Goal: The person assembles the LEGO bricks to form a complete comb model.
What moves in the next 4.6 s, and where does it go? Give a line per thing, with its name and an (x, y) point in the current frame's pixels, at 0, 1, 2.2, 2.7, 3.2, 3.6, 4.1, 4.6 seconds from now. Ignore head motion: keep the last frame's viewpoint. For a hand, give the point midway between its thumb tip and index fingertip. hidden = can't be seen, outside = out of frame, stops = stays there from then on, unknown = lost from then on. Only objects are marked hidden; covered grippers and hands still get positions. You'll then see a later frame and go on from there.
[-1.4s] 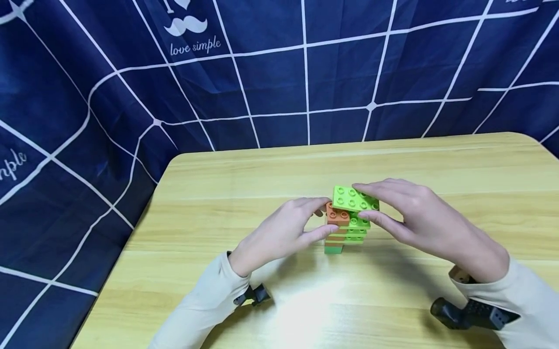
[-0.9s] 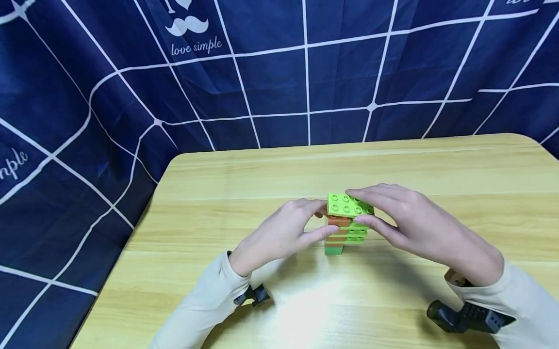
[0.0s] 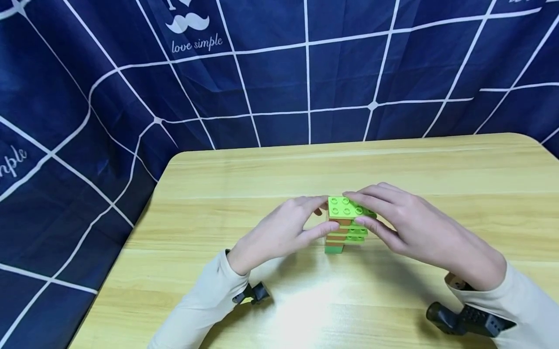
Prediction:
left hand: (346, 215) (349, 201) (348, 205) (347, 210) (350, 209) (348, 211) (347, 209) (348, 192)

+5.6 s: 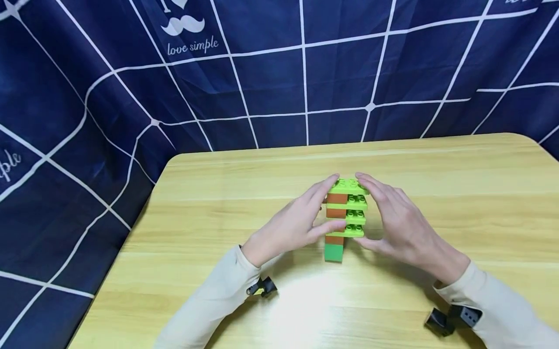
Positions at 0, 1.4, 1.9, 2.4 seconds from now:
lime green flat LEGO plate: (348, 186) (341, 210) stops
orange and green LEGO comb assembly: (341, 220) (338, 244) stops
left hand: (351, 198) (345, 227) stops
right hand: (365, 210) (357, 229) stops

